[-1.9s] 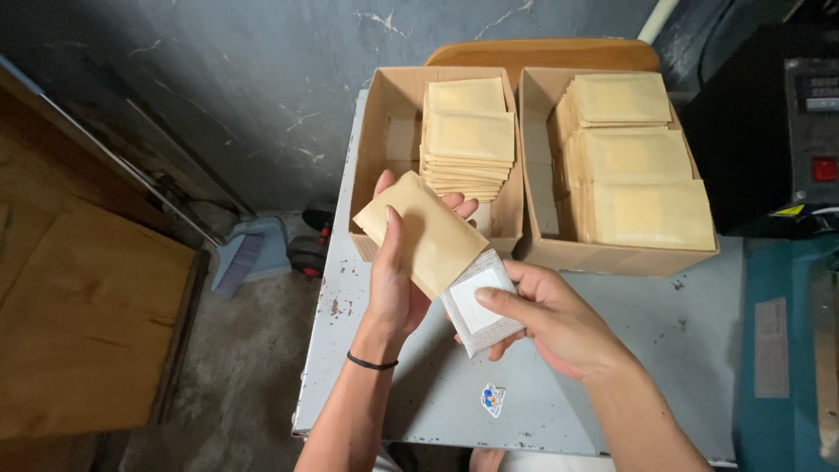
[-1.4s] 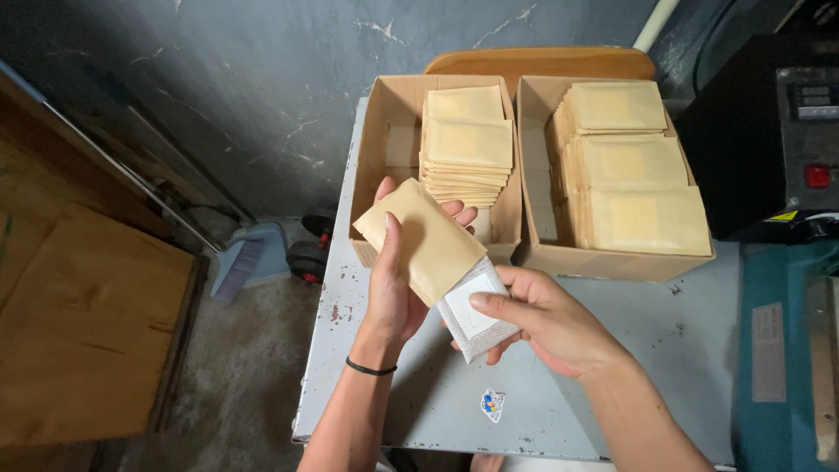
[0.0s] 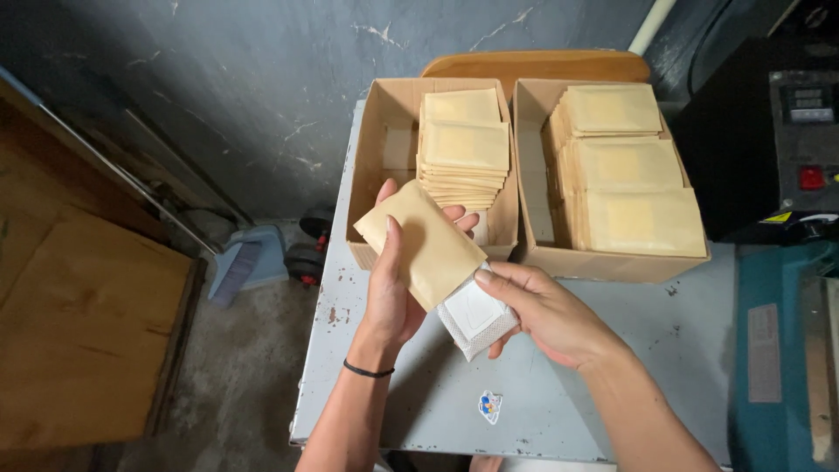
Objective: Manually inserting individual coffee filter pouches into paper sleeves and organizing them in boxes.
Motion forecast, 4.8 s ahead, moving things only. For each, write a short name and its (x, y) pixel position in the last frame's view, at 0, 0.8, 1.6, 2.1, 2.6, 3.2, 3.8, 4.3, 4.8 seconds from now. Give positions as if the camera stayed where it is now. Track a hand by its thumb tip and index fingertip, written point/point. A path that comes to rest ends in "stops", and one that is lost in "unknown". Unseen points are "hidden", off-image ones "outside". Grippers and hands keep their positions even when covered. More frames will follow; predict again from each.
white coffee filter pouch: (475, 311) (471, 305) (470, 299) (462, 288) (454, 275) (441, 283) (429, 282) stops
left hand: (386, 216)/(386, 180) (396, 220)/(393, 178) (414, 228)/(399, 177) (402, 237)/(429, 200) (388, 221)/(463, 205) (374, 216)/(373, 188) (374, 212)/(385, 183) (377, 210)/(391, 185) (383, 210)/(392, 185)
right hand: (478, 277)/(453, 282) (465, 304)/(461, 300) (462, 292)/(458, 279) (475, 254)/(445, 252) (483, 273)/(468, 279) (460, 289)/(450, 289) (448, 282)/(440, 280) (449, 279)/(440, 278) (446, 278)/(437, 272)

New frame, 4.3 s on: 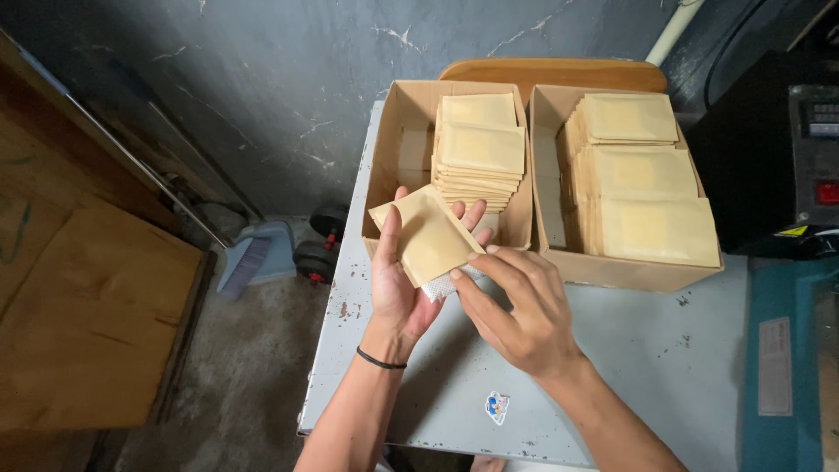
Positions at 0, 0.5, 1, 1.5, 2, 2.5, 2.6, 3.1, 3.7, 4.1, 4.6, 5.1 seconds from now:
tan kraft paper sleeve: (426, 235) (424, 233) (423, 233) (423, 232) (431, 232) (481, 203) (484, 205) (494, 216) (508, 215) (491, 249) (506, 248) (492, 242)
left hand: (394, 206)/(407, 183) (400, 206)/(408, 183) (402, 210)/(407, 184) (405, 210)/(411, 183) (416, 209)/(436, 180) (497, 248)/(495, 244) (490, 248)/(490, 247) (507, 258)/(505, 263) (496, 251)/(499, 268) (501, 250)/(487, 242) (487, 252)/(481, 251) (479, 245)/(471, 245)
right hand: (461, 276)/(454, 274) (459, 274)/(451, 268) (457, 270)/(449, 267) (469, 262)/(451, 265) (484, 265)/(466, 276) (495, 242)/(493, 266) (500, 240)/(496, 267) (506, 252)/(504, 278) (520, 252)/(524, 280) (523, 277)/(534, 296) (535, 247)/(533, 265) (533, 268)/(530, 273)

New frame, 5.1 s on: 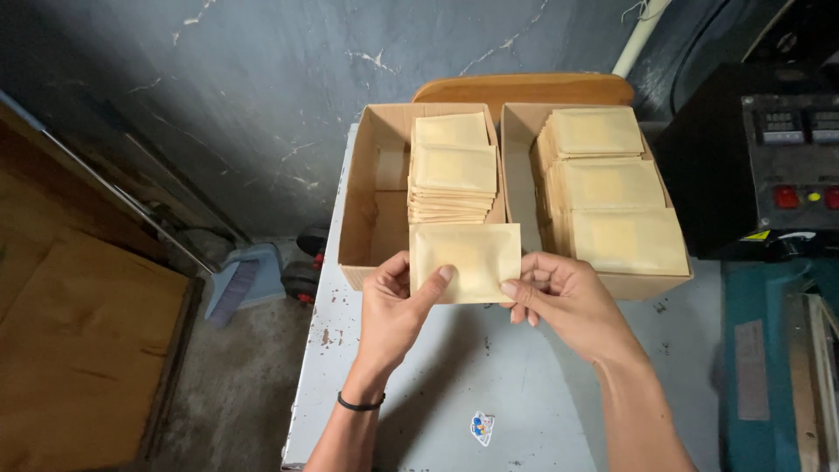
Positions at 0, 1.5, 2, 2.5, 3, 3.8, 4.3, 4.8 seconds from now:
tan kraft paper sleeve: (465, 264) (472, 237) (473, 239) (466, 253) (451, 250) (448, 134) stops
left hand: (451, 268)/(445, 267) (475, 281)/(470, 291) (477, 282)/(470, 295) (476, 285)/(452, 257) (441, 242)/(438, 241) (434, 125)/(419, 124) (426, 120)/(413, 115) (415, 146)/(420, 146)
right hand: (507, 287)/(505, 292) (508, 259)/(507, 279) (507, 261)/(506, 281) (485, 275)/(498, 278) (521, 231)/(519, 236) (484, 117)/(503, 110) (482, 111)/(487, 109) (473, 130)/(461, 136)

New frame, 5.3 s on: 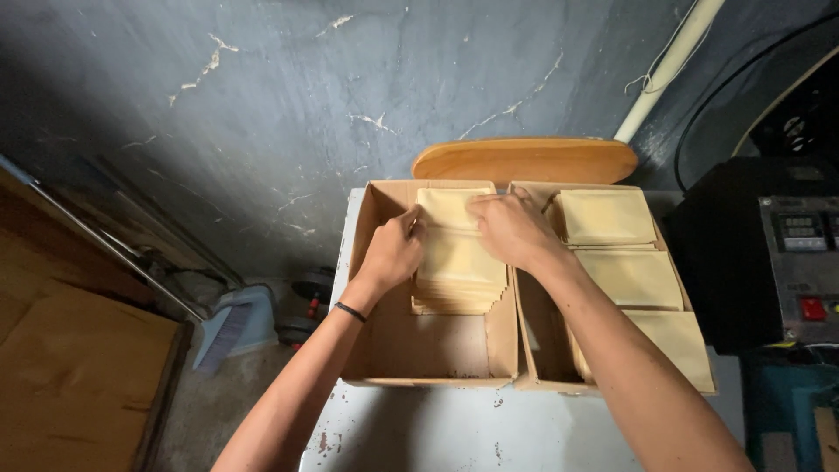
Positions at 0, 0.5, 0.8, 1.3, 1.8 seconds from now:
left hand: (428, 225)/(424, 215) (419, 225)/(410, 205) (433, 262)/(430, 269) (463, 430)/(481, 404) (440, 454)/(456, 432)
right hand: (484, 224)/(472, 221) (490, 221)/(477, 221) (492, 248)/(490, 269) (500, 414)/(488, 392) outside

